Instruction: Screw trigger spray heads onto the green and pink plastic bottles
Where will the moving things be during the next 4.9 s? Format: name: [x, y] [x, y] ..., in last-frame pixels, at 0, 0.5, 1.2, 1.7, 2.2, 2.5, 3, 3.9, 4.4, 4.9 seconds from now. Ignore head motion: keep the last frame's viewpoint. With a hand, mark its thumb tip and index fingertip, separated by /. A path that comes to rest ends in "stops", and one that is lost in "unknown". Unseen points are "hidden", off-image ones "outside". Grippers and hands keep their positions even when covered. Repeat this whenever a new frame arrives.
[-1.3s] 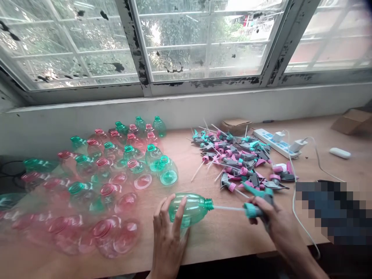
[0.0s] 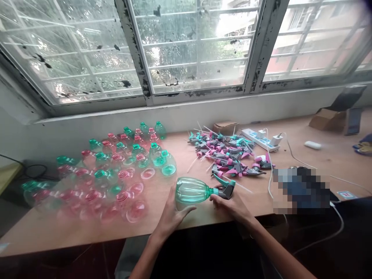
left hand: [194, 205]/[180, 178] [189, 210]/[178, 179] [186, 205]/[177, 181] [191, 211]/[175, 181] [190, 209]/[177, 183] [192, 213]/[176, 182] [192, 214]/[175, 182] [190, 214]/[173, 182] [191, 216]/[175, 181] [189, 212]/[175, 182]

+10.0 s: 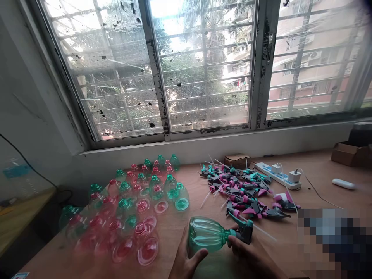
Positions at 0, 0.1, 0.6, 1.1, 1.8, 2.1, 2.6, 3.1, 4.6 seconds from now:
left hand: [205, 248]/[195, 219] [206, 249]/[194, 219] [206, 250]/[193, 218] [205, 250]/[193, 220] [203, 242]/[195, 219] [202, 241]/[195, 220] [197, 236]/[198, 230] [194, 235]/[197, 231] [197, 236]/[196, 226]

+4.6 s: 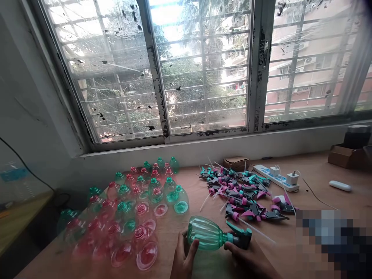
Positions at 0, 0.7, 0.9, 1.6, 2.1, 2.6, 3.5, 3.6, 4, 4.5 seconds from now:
teal and grey trigger spray head: [241, 237] [245, 231] [246, 231] [242, 237] [243, 236] [243, 238] [244, 234] [243, 238] [244, 234] [243, 234]
left hand: [196, 239]/[195, 229] [197, 239]/[196, 226] [201, 245]/[197, 226] [195, 238]/[193, 223] [197, 241]/[196, 226] [198, 241]/[194, 224] [202, 246]/[195, 226] [197, 241]/[195, 227] [201, 245]/[195, 225] [202, 247]/[195, 225]
right hand: [226, 241]/[226, 235] [230, 232]/[232, 235] [230, 231]/[232, 233] [229, 240]/[229, 234] [229, 238]/[229, 232] [227, 239]/[228, 233] [229, 237]/[228, 231] [228, 241]/[229, 232] [228, 236]/[227, 232] [228, 236]/[227, 233]

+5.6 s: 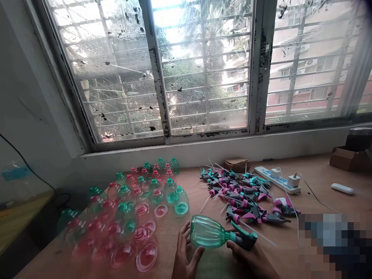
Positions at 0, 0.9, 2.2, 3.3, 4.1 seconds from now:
right hand: [229, 239]/[230, 233] [229, 238]/[228, 234] [227, 246]/[227, 235] [228, 241]/[229, 237] [231, 236]/[233, 238]

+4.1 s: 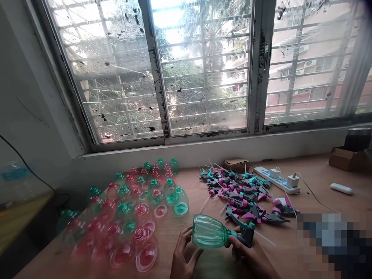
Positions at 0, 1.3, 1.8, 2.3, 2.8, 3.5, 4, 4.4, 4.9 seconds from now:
teal and grey trigger spray head: [245, 234] [242, 240] [242, 239] [242, 240] [241, 242] [241, 244] [243, 237] stops
left hand: [201, 248]/[197, 230] [198, 245]/[193, 226] [197, 245]/[191, 226] [197, 244]/[192, 227] [194, 243]/[191, 227] [196, 241]/[194, 231] [202, 250]/[194, 229] [198, 245]/[194, 228] [198, 246]/[191, 227]
right hand: [231, 236]/[232, 238] [228, 241]/[228, 235] [228, 241]/[227, 237] [227, 241]/[228, 235] [227, 244]/[226, 234] [224, 244]/[223, 235] [229, 239]/[229, 238] stops

